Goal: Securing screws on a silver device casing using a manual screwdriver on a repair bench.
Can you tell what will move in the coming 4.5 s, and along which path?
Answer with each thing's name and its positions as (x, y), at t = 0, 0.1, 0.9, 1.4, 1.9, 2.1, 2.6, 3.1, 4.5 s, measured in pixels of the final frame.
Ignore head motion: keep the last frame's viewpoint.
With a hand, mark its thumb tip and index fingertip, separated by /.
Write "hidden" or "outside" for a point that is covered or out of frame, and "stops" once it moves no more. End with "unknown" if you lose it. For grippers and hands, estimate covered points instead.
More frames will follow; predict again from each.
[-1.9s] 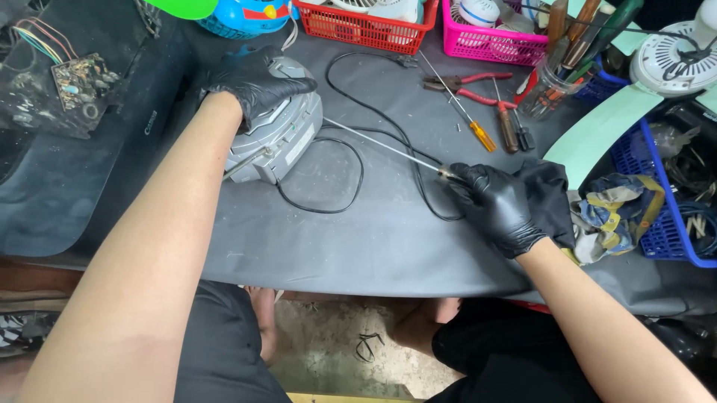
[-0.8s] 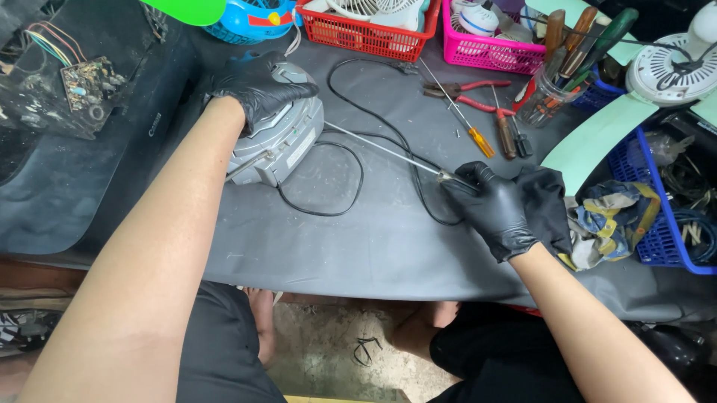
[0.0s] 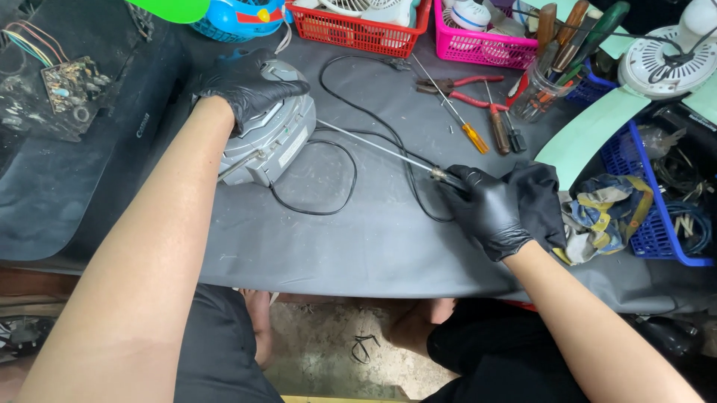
left hand: (307, 87)/(281, 42) (306, 89)/(282, 34) (309, 87)/(280, 54) (310, 87)/(280, 53) (309, 88)/(277, 50) (311, 91)/(282, 42) (309, 91)/(283, 38) (308, 90)/(279, 45) (297, 79)/(280, 27)
right hand: (439, 185)/(444, 174) (440, 187)/(442, 176) (441, 168)/(443, 193) (441, 185)/(439, 172) (438, 180)/(444, 183) (439, 177)/(433, 184) (438, 184)/(441, 175) (443, 182)/(446, 177) (433, 186)/(438, 180)

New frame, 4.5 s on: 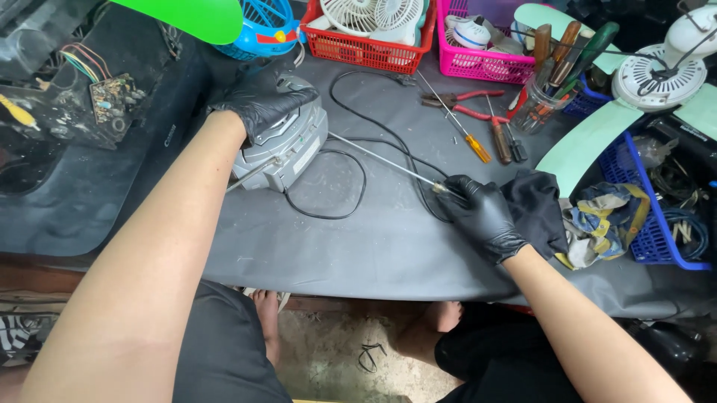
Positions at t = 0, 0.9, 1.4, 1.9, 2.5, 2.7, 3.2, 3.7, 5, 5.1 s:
silver portable radio/CD player: (279, 134) (269, 121) (271, 122) stops
left hand: (315, 93)/(299, 47) (293, 166)/(251, 102) (289, 166)/(254, 105) (295, 164)/(257, 101) (294, 165)/(255, 107) (295, 166)/(255, 107) (292, 167)/(256, 108) (292, 165)/(256, 105) (282, 172)/(237, 99) (283, 170)/(237, 99)
right hand: (439, 192)/(444, 186) (436, 195)/(439, 182) (439, 189)/(445, 176) (437, 188)/(438, 188) (435, 189)/(446, 179) (437, 183)/(439, 185) (433, 190)/(440, 172) (435, 194)/(437, 187) (429, 200)/(431, 192) (433, 198)/(433, 200)

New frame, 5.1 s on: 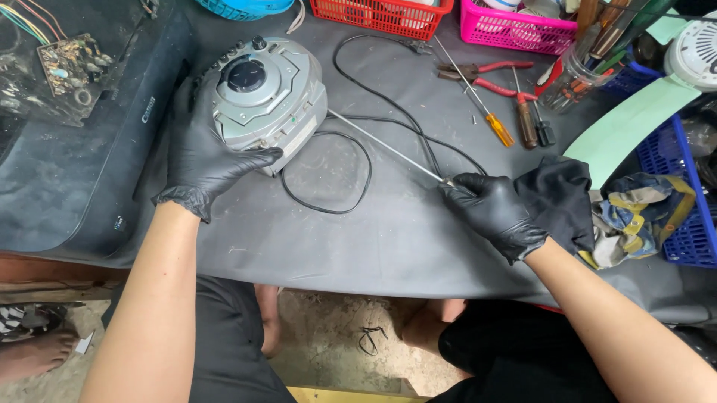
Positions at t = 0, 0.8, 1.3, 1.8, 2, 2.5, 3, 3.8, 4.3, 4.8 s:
silver portable radio/CD player: (264, 98) (261, 98) (260, 98) (261, 97) (260, 97) (254, 97) stops
long screwdriver with clear and black handle: (413, 163) (411, 158) (417, 150) (414, 155) (412, 157) (419, 149) (419, 152) (418, 152) (423, 147) (414, 159)
left hand: (275, 155)/(218, 69) (273, 155)/(212, 69) (284, 149)/(220, 66) (282, 152)/(221, 72) (285, 152)/(226, 75) (273, 145)/(214, 71) (262, 145)/(210, 66) stops
right hand: (445, 187)/(445, 188) (438, 186)/(444, 176) (452, 178)/(458, 159) (443, 183)/(446, 169) (439, 178)/(444, 171) (453, 173)/(458, 155) (453, 178)/(467, 169) (459, 169)/(453, 158) (464, 169)/(464, 152) (453, 186)/(452, 170)

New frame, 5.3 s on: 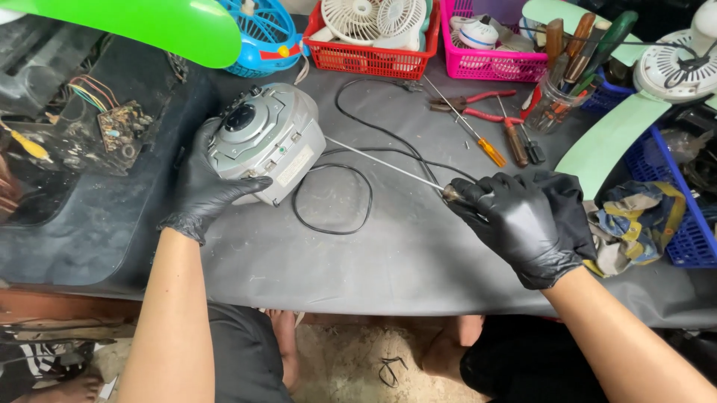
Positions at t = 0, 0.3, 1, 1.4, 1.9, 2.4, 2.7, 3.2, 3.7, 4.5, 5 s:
long screwdriver with clear and black handle: (414, 177) (408, 188) (414, 180) (409, 191) (415, 181) (413, 186) (415, 182) (417, 192) (412, 184) (415, 186) (421, 183)
right hand: (455, 200)/(453, 183) (446, 211)/(442, 199) (451, 202)/(455, 188) (443, 215)/(445, 201) (454, 209)/(456, 189) (445, 213)/(448, 197) (457, 208)/(466, 195) (447, 211)/(458, 214) (448, 211)/(450, 193) (460, 208)/(465, 210) (465, 203)/(470, 187)

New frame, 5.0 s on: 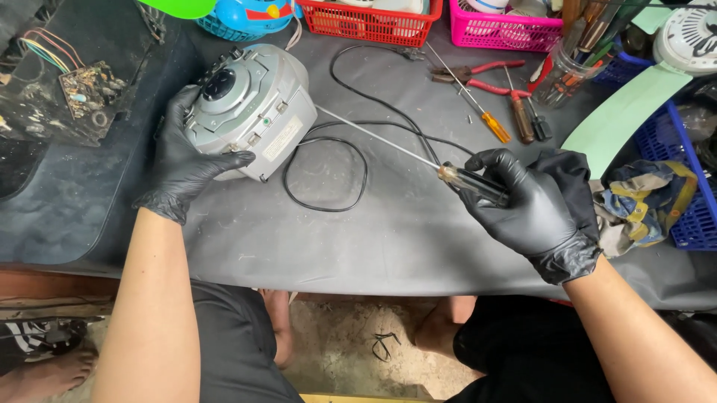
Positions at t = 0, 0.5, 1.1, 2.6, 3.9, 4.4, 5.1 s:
left hand: (255, 155)/(202, 90) (262, 158)/(206, 89) (259, 155)/(207, 89) (269, 157)/(215, 90) (237, 164)/(192, 94) stops
right hand: (466, 180)/(473, 163) (462, 192)/(465, 178) (462, 184)/(458, 166) (453, 192)/(455, 169) (461, 194)/(470, 172) (464, 209)/(455, 187) (446, 206)/(444, 183)

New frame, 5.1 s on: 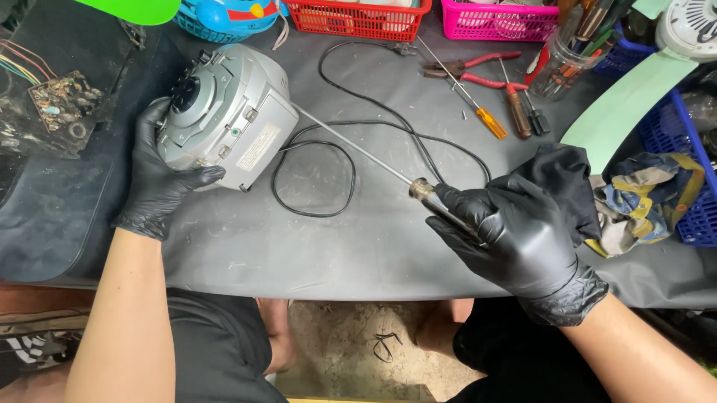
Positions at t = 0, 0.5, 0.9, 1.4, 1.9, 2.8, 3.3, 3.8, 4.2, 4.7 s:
long screwdriver with clear and black handle: (398, 175) (399, 169) (401, 158) (401, 169) (403, 160) (409, 151) (479, 124) (494, 106) (449, 118) (449, 122)
left hand: (220, 170)/(171, 100) (222, 170)/(172, 101) (222, 168)/(170, 100) (225, 170)/(172, 100) (228, 170)/(173, 101) (242, 169)/(173, 98) (225, 164)/(170, 105) (206, 174)/(184, 108) stops
right hand: (434, 212)/(430, 189) (437, 204)/(429, 178) (449, 194)/(431, 166) (439, 201)/(430, 176) (453, 186)/(454, 169) (463, 163)/(463, 166) (610, 127)/(618, 145) (645, 101)/(624, 128) (595, 100)/(575, 121) (593, 107)/(569, 127)

